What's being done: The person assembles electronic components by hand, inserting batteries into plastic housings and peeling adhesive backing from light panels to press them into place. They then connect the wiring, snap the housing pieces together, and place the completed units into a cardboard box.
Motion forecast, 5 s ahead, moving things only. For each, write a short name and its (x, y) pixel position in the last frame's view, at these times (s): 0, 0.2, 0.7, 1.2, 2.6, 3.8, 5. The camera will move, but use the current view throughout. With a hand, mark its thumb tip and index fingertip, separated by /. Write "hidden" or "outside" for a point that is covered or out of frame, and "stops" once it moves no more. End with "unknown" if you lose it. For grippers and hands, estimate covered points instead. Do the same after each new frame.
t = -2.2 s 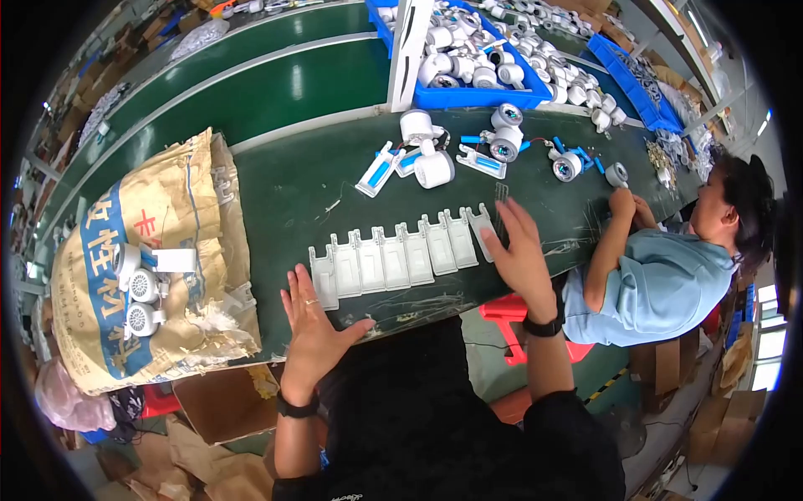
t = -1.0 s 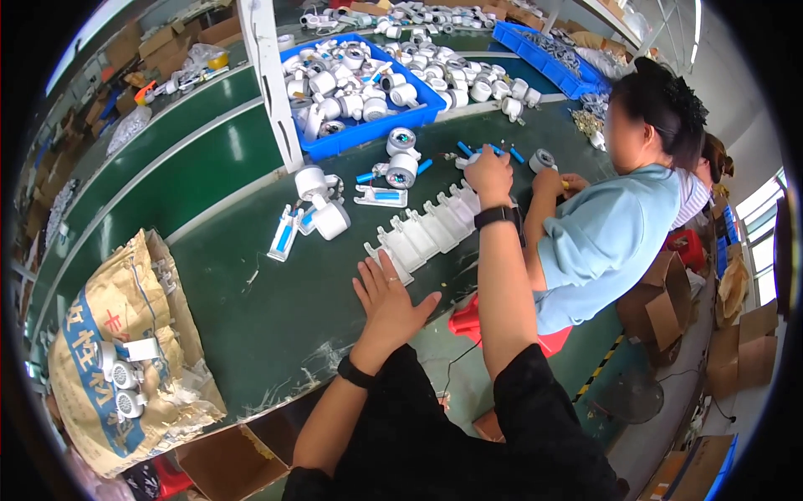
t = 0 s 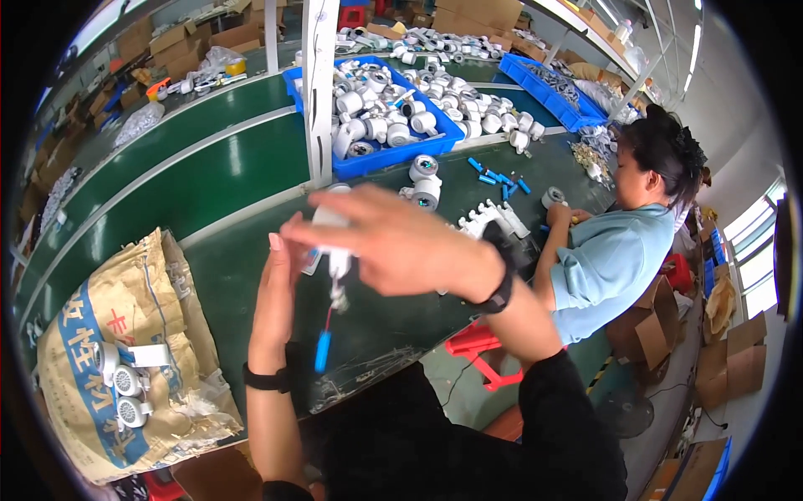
white fan head with dangling blue battery: (334, 215) (274, 275) (241, 249) (219, 250) (183, 157) (130, 195) (130, 195)
white fan head with wired battery housing: (361, 236) (361, 236) (361, 236) (361, 236) (361, 236) (361, 236) (230, 220)
left hand: (267, 235)/(301, 220) (245, 255)/(283, 246) (218, 259)/(266, 240) (214, 267)/(247, 242) (210, 161)/(189, 150) (311, 201)/(299, 197) (245, 227)/(238, 219)
right hand: (371, 250)/(293, 228) (300, 296)/(245, 251) (271, 290)/(275, 262) (270, 289)/(263, 271) (207, 186)/(211, 185) (358, 189)/(362, 178) (274, 236)/(264, 205)

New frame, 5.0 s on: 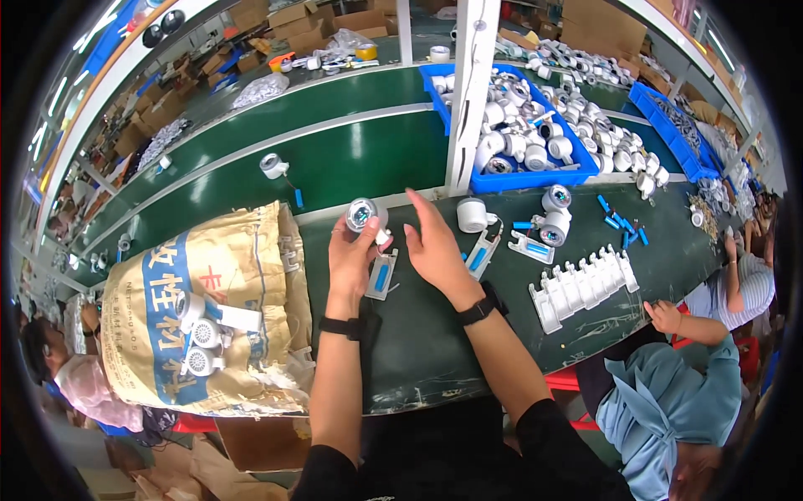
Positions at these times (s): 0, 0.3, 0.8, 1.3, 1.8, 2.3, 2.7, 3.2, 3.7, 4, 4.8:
white fan head with wired battery housing: (361, 215) (338, 226) (339, 200) (311, 133) (302, 144) (287, 155) stops
white fan head with wired battery housing: (472, 214) (472, 214) (472, 214) (472, 214) (472, 214) (465, 210) (459, 207) (387, 207) (374, 191) (330, 147) (294, 161)
left hand: (372, 222)/(364, 212) (344, 223)/(342, 223) (364, 199)/(337, 195) (331, 146)/(304, 137) (319, 155)/(299, 153) (392, 163)/(372, 179) (465, 209)/(447, 209) (391, 227)/(371, 200) (389, 210)/(366, 182) (348, 164)/(323, 146) (318, 177)/(295, 168)
right hand: (401, 239)/(397, 207) (378, 261)/(383, 244) (380, 240)/(386, 235) (335, 164)/(341, 161) (323, 169)/(323, 167) (426, 204)/(424, 200) (472, 237)/(484, 225) (426, 236)/(430, 223) (421, 218)/(427, 208) (379, 163)/(383, 155) (336, 173)/(335, 166)

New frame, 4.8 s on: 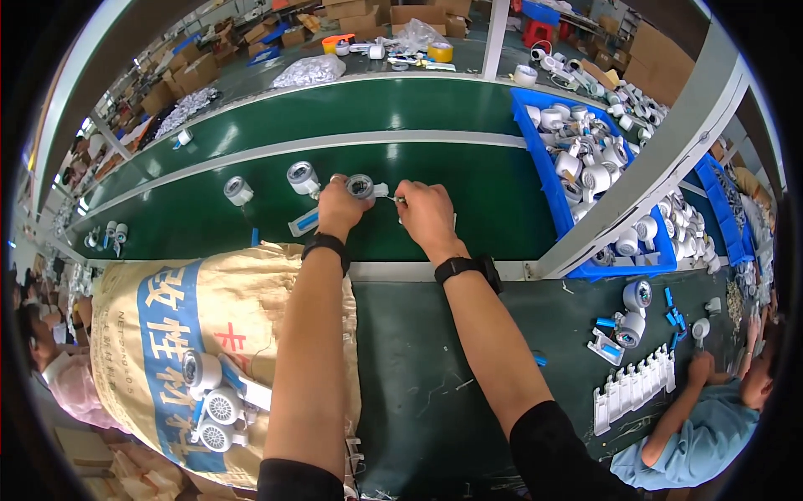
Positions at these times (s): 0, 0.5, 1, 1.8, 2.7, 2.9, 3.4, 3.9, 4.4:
white fan head with wired battery housing: (359, 188) (393, 325) stops
white fan head with wired battery housing: (630, 329) (636, 320) (642, 310) (531, 279) (515, 301) (519, 322) (496, 409) (493, 415) (493, 415)
white fan head with dangling blue battery: (637, 296) (637, 296) (625, 312) (597, 345) (604, 360) stops
left hand: (376, 202)/(348, 181) (504, 267)/(492, 244) (620, 311)/(605, 287) (526, 267)/(527, 270) (503, 283)/(512, 288) (508, 306)/(508, 306) (495, 407)/(470, 384) (543, 374)/(542, 359) (544, 377)/(541, 366)
right hand: (404, 205)/(404, 196) (604, 312)/(614, 305) (630, 326)/(650, 295) (584, 345)/(607, 320) (526, 348)/(533, 339) (530, 369)/(536, 361) (529, 427)/(532, 421) (525, 424)/(529, 419) (523, 423)/(527, 418)

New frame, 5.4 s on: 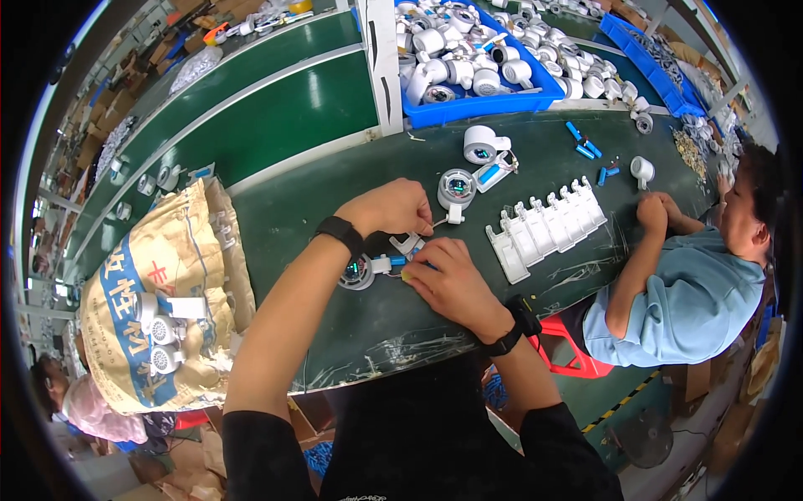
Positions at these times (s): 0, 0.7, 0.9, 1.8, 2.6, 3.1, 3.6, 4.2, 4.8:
white fan head with wired battery housing: (355, 271) (355, 271) (351, 267) (217, 136) (175, 175) stops
white fan head with dangling blue battery: (455, 188) (455, 188) (453, 190) (308, 92) (300, 100) (303, 78) (261, 98) (382, 196) (398, 211)
left hand: (427, 232)/(425, 225) (394, 279)/(383, 233) (374, 285)/(373, 240) (228, 136)/(230, 126) (317, 110)/(285, 91) (326, 83)/(290, 76) (249, 70)/(276, 91) (390, 188)/(373, 183) (419, 262)/(411, 278)
right hand: (412, 283)/(411, 274) (464, 231)/(463, 190) (452, 207)/(454, 167) (302, 101)/(321, 78) (321, 146)/(321, 134) (371, 160)/(369, 148) (301, 227)/(299, 182) (455, 277)/(452, 254) (464, 292)/(470, 271)

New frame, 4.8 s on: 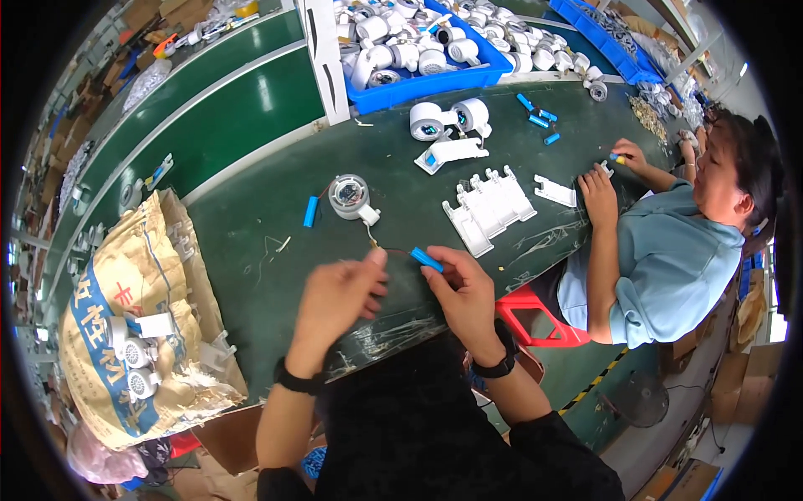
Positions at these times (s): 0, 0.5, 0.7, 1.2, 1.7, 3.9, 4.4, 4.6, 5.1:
white fan head with dangling blue battery: (349, 195) (349, 195) (349, 195) (382, 177) (411, 145) (117, 170) stops
white fan head with wired battery housing: (427, 121) (427, 121) (427, 121) (427, 121) (427, 121) (426, 121) (336, 190) (294, 200) (281, 211)
single white plastic housing: hidden hidden hidden (456, 224) (463, 230) (167, 147) stops
left hand: (377, 246)/(371, 264) (404, 266)/(414, 266) (390, 272)/(383, 256) (398, 200)/(372, 165) (428, 166)/(400, 132) (280, 185)/(280, 179) (356, 221)/(322, 157) (320, 221)/(291, 181) (305, 226)/(275, 185)
right hand: (427, 272)/(431, 250) (432, 282)/(431, 252) (423, 279)/(420, 256) (470, 250)/(471, 234) (479, 234)/(481, 224) (431, 131)/(445, 103) (335, 183)/(359, 178) (356, 186)/(355, 159) (321, 224)/(314, 201)

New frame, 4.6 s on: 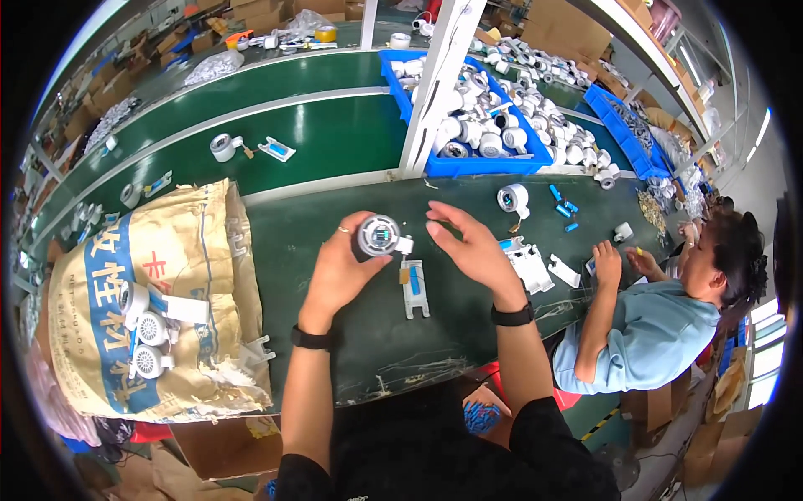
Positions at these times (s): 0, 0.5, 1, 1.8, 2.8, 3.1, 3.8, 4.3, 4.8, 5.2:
white fan head with wired battery housing: (378, 235) (364, 242) (368, 244) (348, 232) (360, 252) (358, 253) (356, 230) (335, 164) (282, 123) (256, 147)
left hand: (388, 259)/(371, 217) (375, 260)/(361, 216) (376, 263)/(364, 219) (355, 230)/(335, 234) (359, 223)/(351, 261) (360, 225)/(351, 265) (362, 259)/(347, 212) (341, 193)/(326, 143) (285, 145)/(277, 116) (264, 163)/(251, 147)
right hand: (429, 237)/(429, 214) (392, 262)/(387, 240) (393, 262)/(390, 242) (395, 262)/(387, 257) (414, 246)/(398, 264) (413, 244)/(398, 262) (408, 259)/(398, 264) (385, 194)/(383, 191) (311, 140)/(316, 141) (283, 164)/(290, 153)

